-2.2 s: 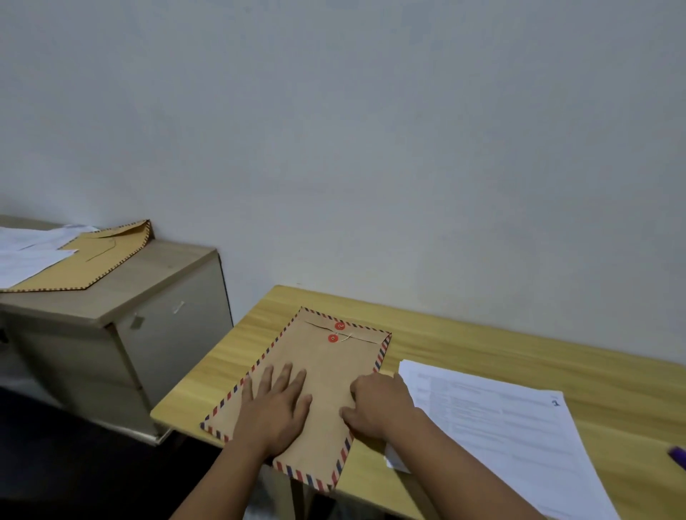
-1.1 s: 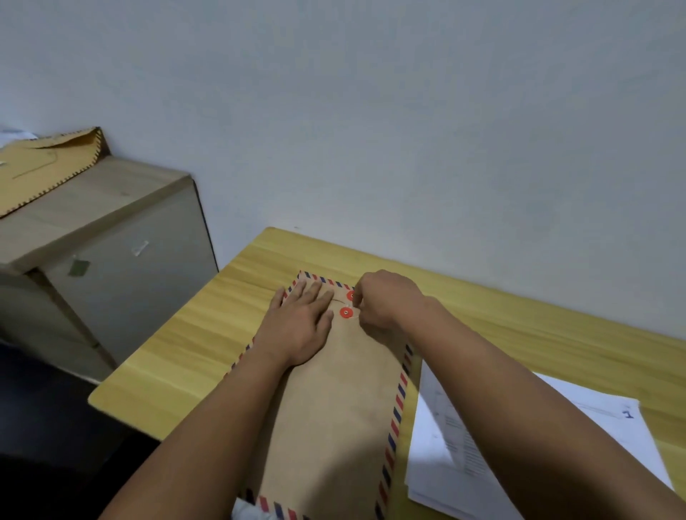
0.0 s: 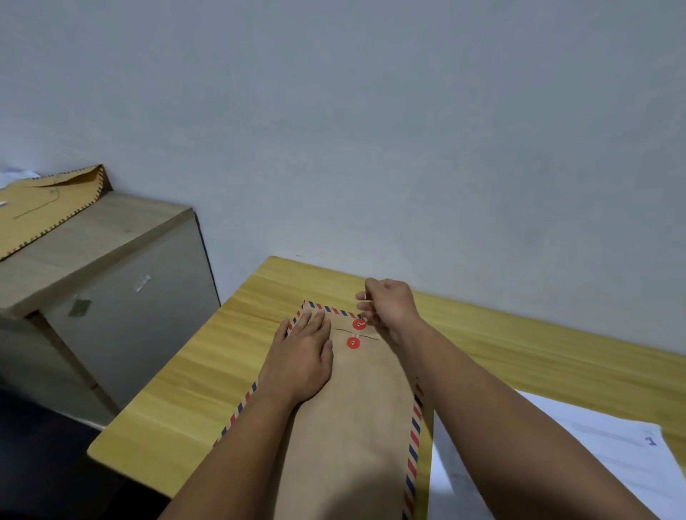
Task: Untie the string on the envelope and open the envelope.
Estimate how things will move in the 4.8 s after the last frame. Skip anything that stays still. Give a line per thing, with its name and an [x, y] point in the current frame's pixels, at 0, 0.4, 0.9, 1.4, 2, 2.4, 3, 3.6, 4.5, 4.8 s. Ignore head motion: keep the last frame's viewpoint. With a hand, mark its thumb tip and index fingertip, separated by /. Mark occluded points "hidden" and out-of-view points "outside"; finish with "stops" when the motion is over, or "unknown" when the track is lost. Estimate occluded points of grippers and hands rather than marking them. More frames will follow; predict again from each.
left hand: [327, 338]/[328, 314] [328, 339]/[328, 313] [330, 338]/[329, 313] [330, 339]/[329, 315] [330, 338]/[329, 314] [330, 338]/[329, 313] [330, 340]/[329, 315] [326, 339]/[329, 314] [326, 339]/[338, 325] [327, 340]/[335, 324]
right hand: [368, 289]/[366, 296] [375, 298]/[373, 303] [360, 338]/[367, 347] [388, 291]/[381, 295] [365, 291]/[365, 295] [365, 329]/[365, 333] [411, 317]/[406, 320] [344, 350]/[344, 352] [438, 292]/[434, 293] [455, 275]/[443, 272]

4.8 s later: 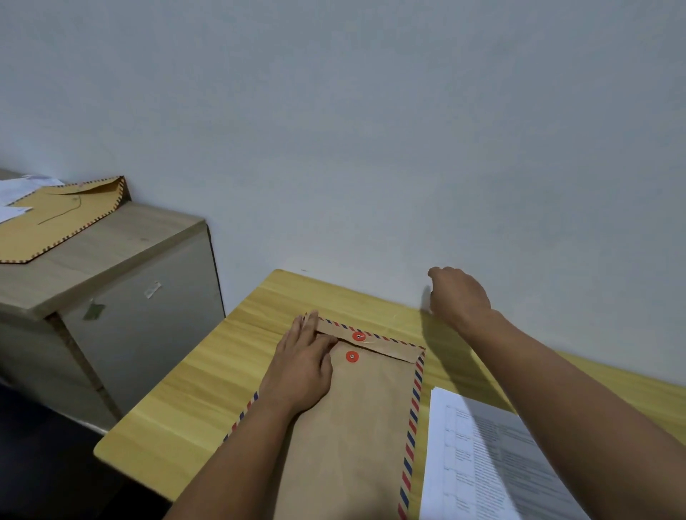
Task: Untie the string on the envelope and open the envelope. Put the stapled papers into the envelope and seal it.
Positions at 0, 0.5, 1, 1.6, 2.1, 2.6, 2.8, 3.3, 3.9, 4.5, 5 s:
brown envelope with red and blue striped border and red buttons: [334, 429] [332, 430] [319, 420] [317, 473] [309, 452] [313, 440] [313, 436] [294, 410] [253, 410] [313, 411] [350, 419]
stapled white printed papers: [547, 491] [547, 491] [547, 491] [547, 491] [547, 491] [547, 491] [547, 491] [514, 485] [669, 466] [543, 425] [514, 435]
left hand: [326, 353]/[335, 338] [349, 368]/[349, 328] [396, 388]/[384, 350] [463, 472]/[422, 408] [454, 509]/[429, 426] [426, 470]/[424, 432] [419, 463]/[415, 436] [392, 423]/[388, 393] [357, 421]/[353, 383] [404, 438]/[405, 379] [447, 469]/[451, 436]
right hand: [452, 295]/[441, 292] [392, 344]/[393, 347] [463, 383]/[447, 383] [497, 481]/[499, 417] [462, 461]/[474, 412] [479, 474]/[478, 427] [562, 455]/[566, 424] [603, 518]/[660, 502] outside outside outside/[676, 389]

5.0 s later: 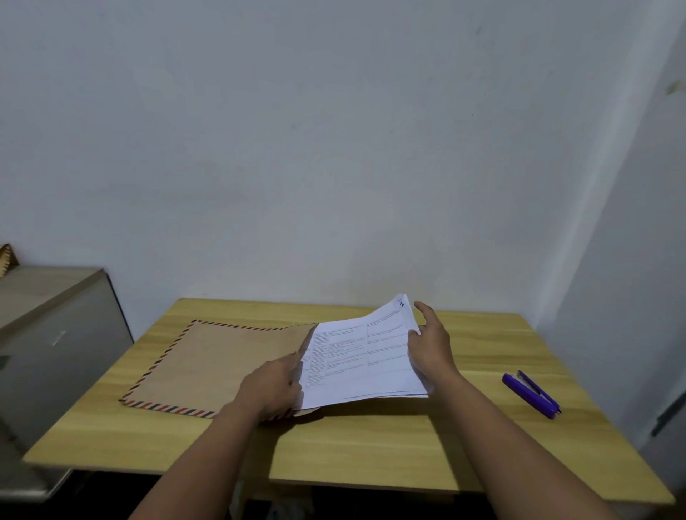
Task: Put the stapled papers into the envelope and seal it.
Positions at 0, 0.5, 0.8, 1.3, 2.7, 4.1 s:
brown envelope with red and blue striped border and red buttons: [228, 367] [251, 358] [241, 358] [247, 361] [329, 386] [326, 402]
stapled white printed papers: [348, 359] [326, 362] [319, 362] [325, 351] hidden hidden
left hand: [297, 382]/[303, 366] [310, 374]/[314, 350] [301, 374]/[304, 340] [308, 374]/[322, 338] [306, 336]/[304, 326] [300, 355]/[309, 336]
right hand: [419, 334]/[415, 303] [369, 347]/[374, 317] [371, 356]/[368, 335] [345, 353]/[330, 344] [367, 325]/[354, 326] [343, 335]/[344, 340]

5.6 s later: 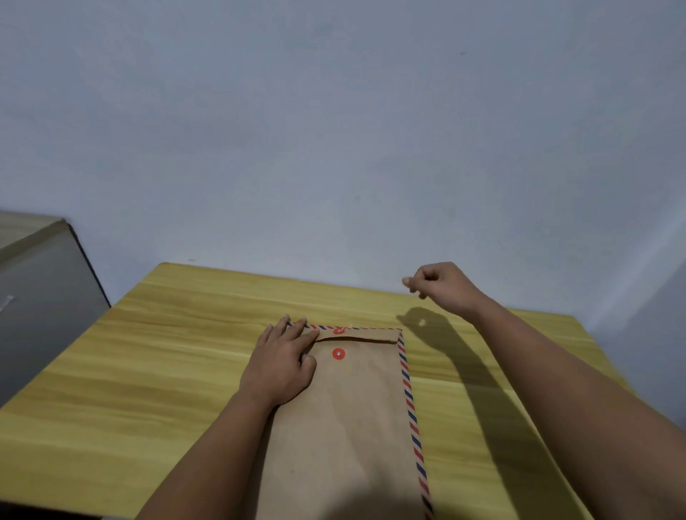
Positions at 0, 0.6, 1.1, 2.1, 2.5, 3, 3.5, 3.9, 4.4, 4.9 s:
left hand: [305, 355]/[317, 330] [305, 356]/[316, 330] [306, 355]/[318, 330] [303, 353]/[314, 330] [303, 351]/[313, 327] [307, 352]/[320, 330] [306, 353]/[320, 331] [306, 353]/[319, 331] [301, 353]/[313, 336] [299, 355]/[318, 344]
right hand: [404, 282]/[419, 297] [358, 331]/[357, 341] [365, 353]/[361, 360] [312, 333]/[317, 339] [331, 311]/[328, 319] [337, 357]/[334, 361] [358, 395]/[348, 385] [393, 401]/[372, 381] [339, 369]/[340, 381] [330, 325]/[326, 331]

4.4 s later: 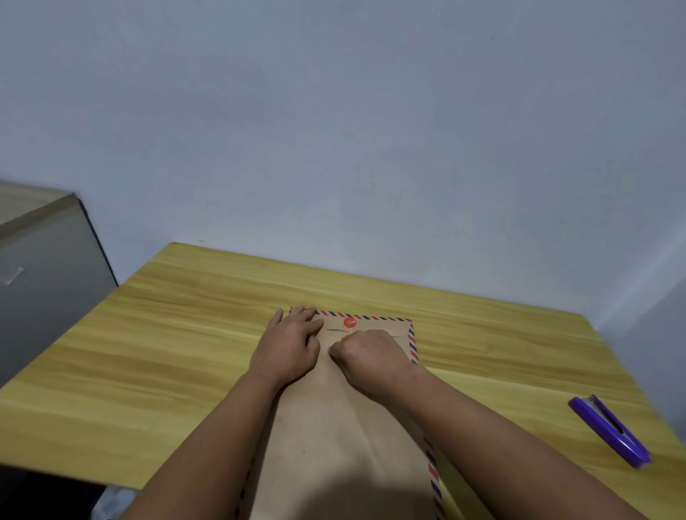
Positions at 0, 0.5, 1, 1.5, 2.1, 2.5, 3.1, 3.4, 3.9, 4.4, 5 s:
right hand: [348, 354]/[349, 365] [340, 311]/[336, 316] [368, 323]/[365, 327] [367, 358]/[372, 371] [340, 314]/[339, 323] [353, 309]/[353, 320] [362, 311]/[364, 315] [348, 313]/[346, 315] [377, 352]/[383, 365] [361, 353]/[362, 364] [346, 308]/[345, 319]

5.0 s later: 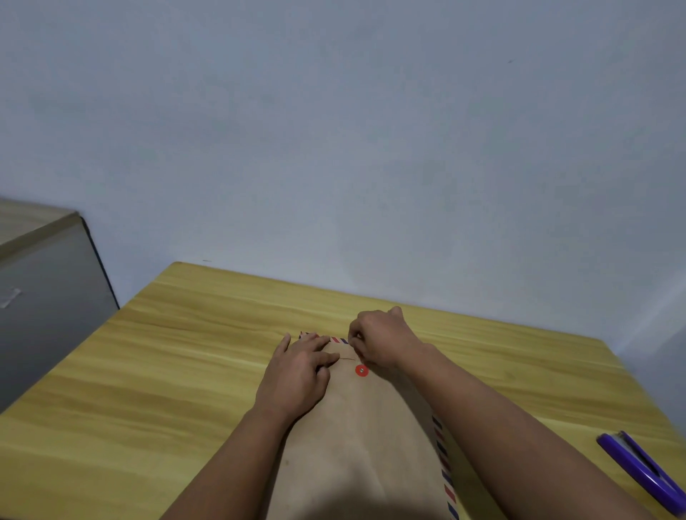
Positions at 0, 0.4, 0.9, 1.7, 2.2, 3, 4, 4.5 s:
brown envelope with red and blue striped border and red buttons: [356, 443] [356, 443] [356, 443] [356, 443] [356, 443] [355, 441] [452, 402] [414, 421]
left hand: [320, 367]/[339, 353] [322, 366]/[340, 353] [321, 367]/[338, 354] [320, 368]/[339, 355] [320, 368]/[339, 355] [328, 367]/[340, 354] [411, 243]/[438, 181] [352, 351]/[373, 346]
right hand: [357, 334]/[356, 345] [376, 343]/[371, 352] [381, 384]/[389, 398] [363, 347]/[360, 358] [363, 338]/[360, 349] [421, 366]/[430, 366] [548, 305]/[571, 282] [472, 400]/[474, 380]

